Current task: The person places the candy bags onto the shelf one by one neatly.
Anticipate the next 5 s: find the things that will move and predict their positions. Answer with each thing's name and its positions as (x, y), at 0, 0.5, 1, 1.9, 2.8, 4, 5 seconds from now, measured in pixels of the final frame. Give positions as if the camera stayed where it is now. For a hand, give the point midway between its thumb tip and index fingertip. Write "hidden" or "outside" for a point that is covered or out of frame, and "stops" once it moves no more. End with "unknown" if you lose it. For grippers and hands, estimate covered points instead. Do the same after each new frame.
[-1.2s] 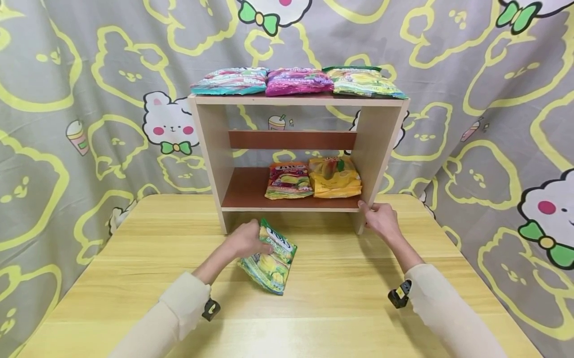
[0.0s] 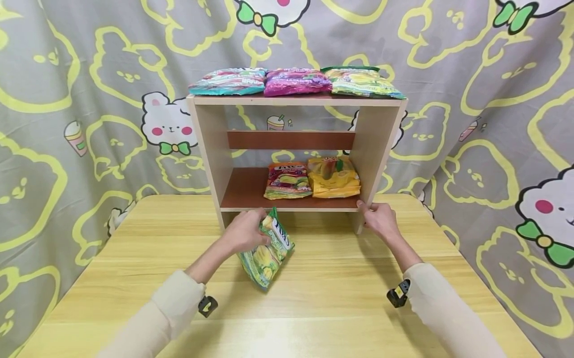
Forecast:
green and yellow candy bag: (265, 250) (264, 192) (264, 176) (263, 187) (262, 187) (252, 185) (248, 182)
left hand: (268, 233) (261, 179) (257, 159) (252, 168) (259, 180) (261, 192) (258, 187)

